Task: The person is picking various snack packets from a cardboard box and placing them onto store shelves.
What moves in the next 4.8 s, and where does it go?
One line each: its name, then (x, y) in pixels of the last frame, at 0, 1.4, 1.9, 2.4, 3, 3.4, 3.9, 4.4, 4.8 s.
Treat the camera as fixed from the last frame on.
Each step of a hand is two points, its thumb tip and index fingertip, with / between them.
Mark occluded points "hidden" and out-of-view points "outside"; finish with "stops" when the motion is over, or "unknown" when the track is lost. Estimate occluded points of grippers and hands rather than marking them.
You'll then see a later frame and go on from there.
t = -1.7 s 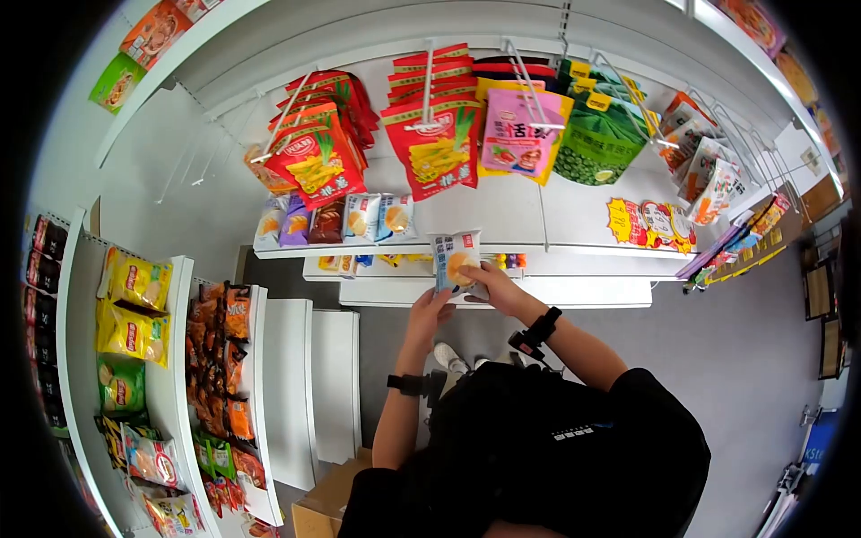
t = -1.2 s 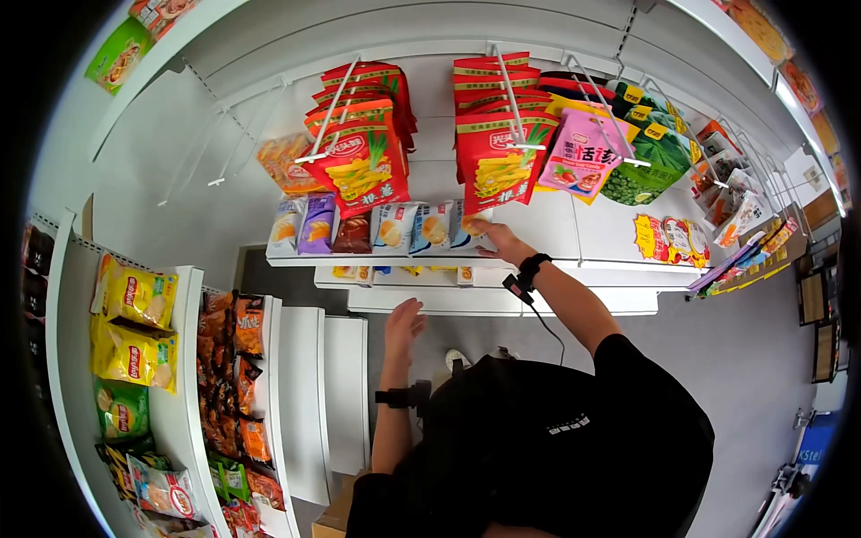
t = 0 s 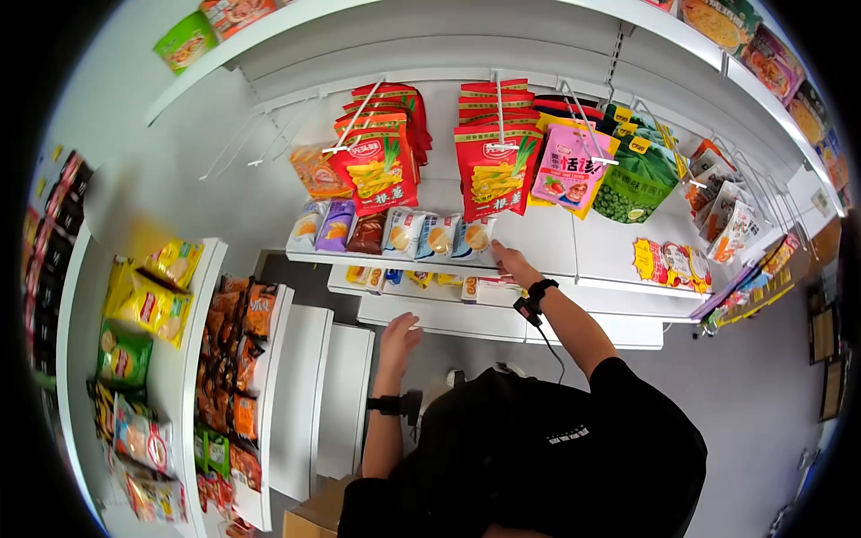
white and blue bread packet: hidden (352, 524) (352, 524) (352, 524) (352, 524) (363, 519) outside outside outside
left hand: (408, 319)/(411, 314) outside outside outside outside outside outside outside outside
right hand: (493, 241)/(494, 261) outside outside outside outside/(342, 523) (366, 525)/(365, 516) outside outside outside

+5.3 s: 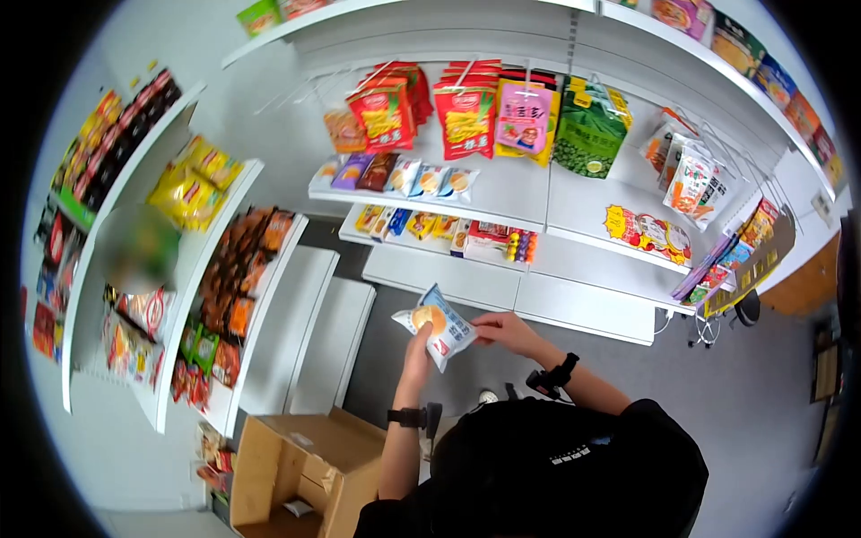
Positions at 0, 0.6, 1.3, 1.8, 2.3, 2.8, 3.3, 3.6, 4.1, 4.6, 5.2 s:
white and blue bread packet: (436, 325) (482, 256) (477, 239) (474, 231) (500, 190) (491, 186) stops
left hand: (426, 324)/(438, 317) (473, 261)/(478, 263) (458, 240)/(465, 239) (456, 225)/(464, 229) (423, 233)/(423, 234) (408, 247)/(409, 247) (417, 250)/(419, 250) (408, 254)/(410, 254) (387, 332)/(392, 333) (383, 412)/(389, 407) (334, 526)/(336, 517)
right hand: (478, 329)/(470, 325) (495, 267)/(488, 270) (482, 209)/(481, 219) (492, 210)/(500, 214) (512, 202)/(513, 205) (500, 202)/(497, 204) (499, 207)/(496, 211) (504, 217)/(501, 221) (534, 244)/(527, 249) (502, 276)/(498, 283) (356, 362)/(357, 368)

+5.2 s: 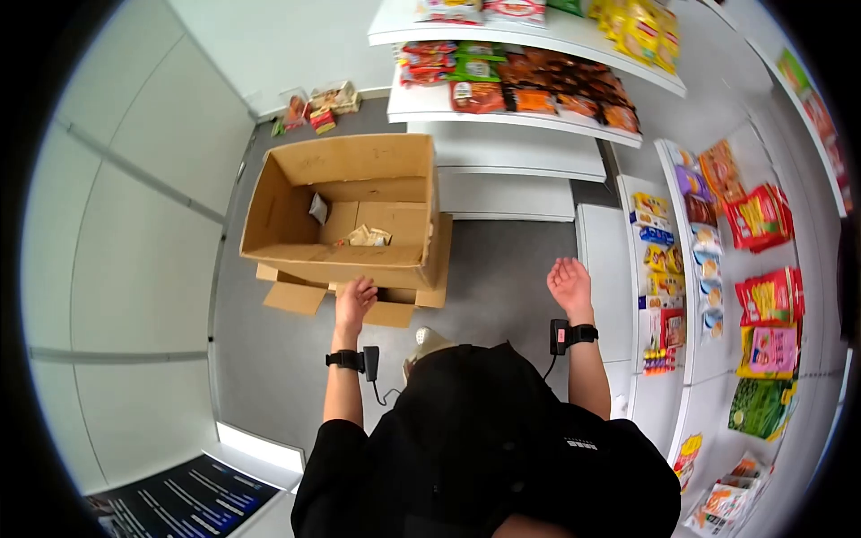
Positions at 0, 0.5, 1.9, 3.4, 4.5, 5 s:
white and blue bread packet: (319, 207) (319, 207) (316, 205) (355, 172) (681, 344) (701, 367)
left hand: (355, 279)/(365, 275) (299, 251)/(307, 252) (290, 253)/(302, 256) (326, 179)/(353, 178) (678, 338)/(672, 337) (697, 356)/(690, 356)
right hand: (574, 259)/(567, 260) (459, 177)/(453, 182) (311, 217)/(311, 214) (387, 147)/(382, 153) (688, 356)/(679, 344) (700, 376)/(691, 369)

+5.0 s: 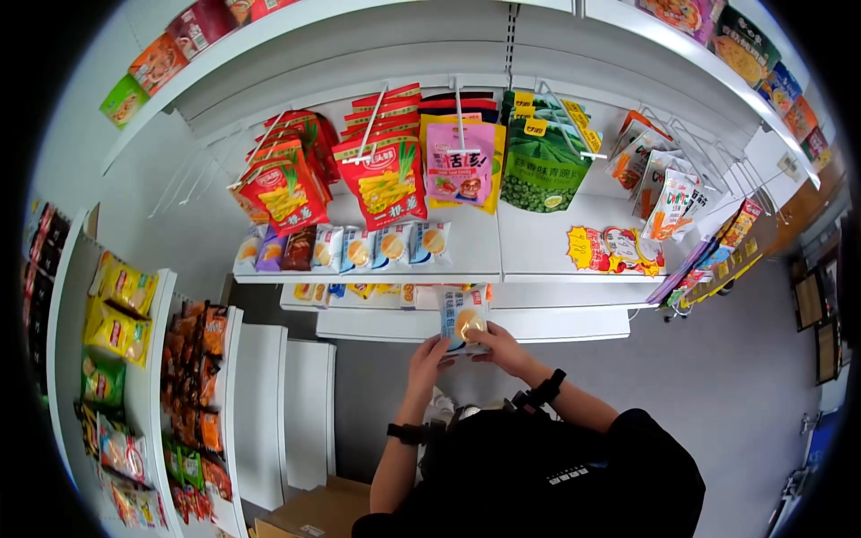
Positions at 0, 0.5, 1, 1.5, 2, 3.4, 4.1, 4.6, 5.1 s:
white and blue bread packet: (464, 319) (472, 247) (466, 239) stops
left hand: (444, 340)/(448, 337) (416, 284)/(417, 280) (437, 259)/(428, 244) (443, 254)/(433, 241) (394, 307)/(389, 298) outside outside outside outside
right hand: (472, 331)/(467, 328) (475, 259)/(471, 252) (471, 236)/(474, 252) (476, 242)/(482, 252) (493, 246)/(500, 256) (238, 517)/(247, 519) outside outside outside/(354, 532)

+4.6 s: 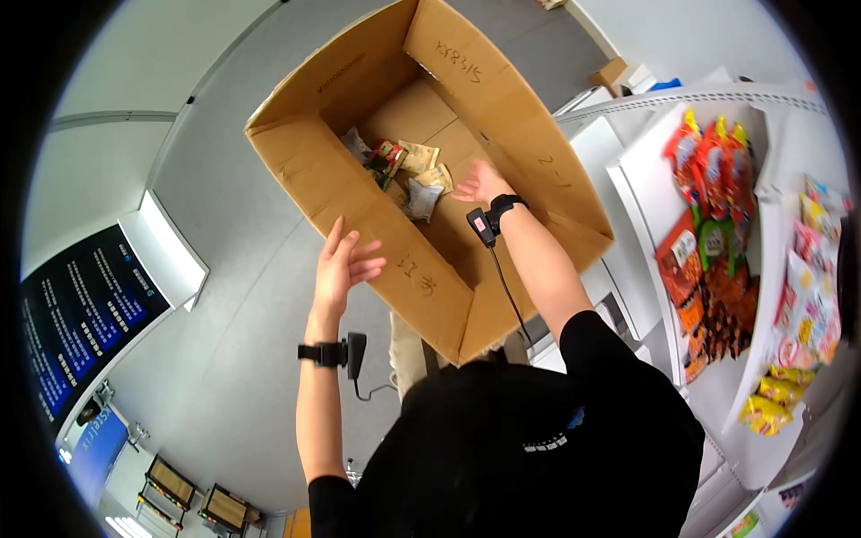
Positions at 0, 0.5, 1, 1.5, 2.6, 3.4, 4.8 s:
white and blue bread packet: (422, 200) (422, 200) (429, 191) (473, 195) (577, 509) (516, 530) (521, 518)
left hand: (352, 232)/(343, 220) (346, 230)/(347, 230) (350, 228)/(353, 226) (380, 254)/(369, 232) (571, 516)/(573, 500) (516, 528)/(517, 520) (535, 520)/(536, 509)
right hand: (472, 161)/(467, 170) (435, 184)/(440, 189) (444, 183)/(440, 183) (533, 207)/(516, 202) (592, 502)/(592, 494) outside/(510, 528) (515, 526)/(505, 518)

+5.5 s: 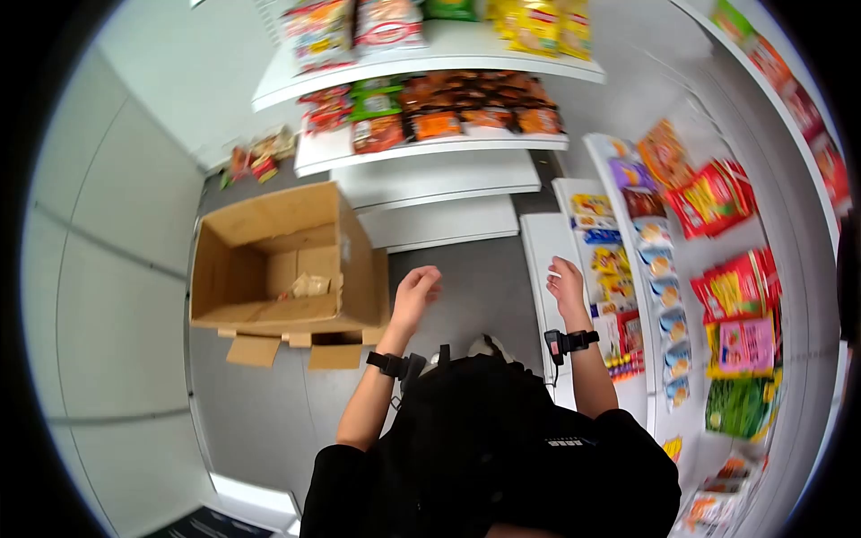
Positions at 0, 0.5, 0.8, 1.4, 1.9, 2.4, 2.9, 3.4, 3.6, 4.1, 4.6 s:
red and green snack packet: (285, 302) (285, 302) (285, 302) (285, 302) (285, 302) (285, 302) (285, 302) (278, 288) (272, 271) (245, 231) (303, 204)
left hand: (434, 273)/(437, 270) (310, 262)/(315, 261) (276, 273)/(282, 274) (261, 289)/(268, 298) (252, 301)/(255, 313) (252, 305)/(261, 310) (259, 311)/(270, 314) (257, 309)/(269, 310) (253, 306)/(265, 307) (246, 283)/(255, 284) (296, 217)/(300, 218)
right hand: (556, 259)/(554, 260) (367, 194)/(368, 200) (306, 183)/(308, 191) (264, 197)/(268, 205) (253, 219)/(260, 226) (275, 261)/(283, 266) (280, 299)/(284, 301) (274, 282)/(282, 286) (271, 262)/(276, 267) (252, 212)/(252, 223) (323, 189)/(317, 187)

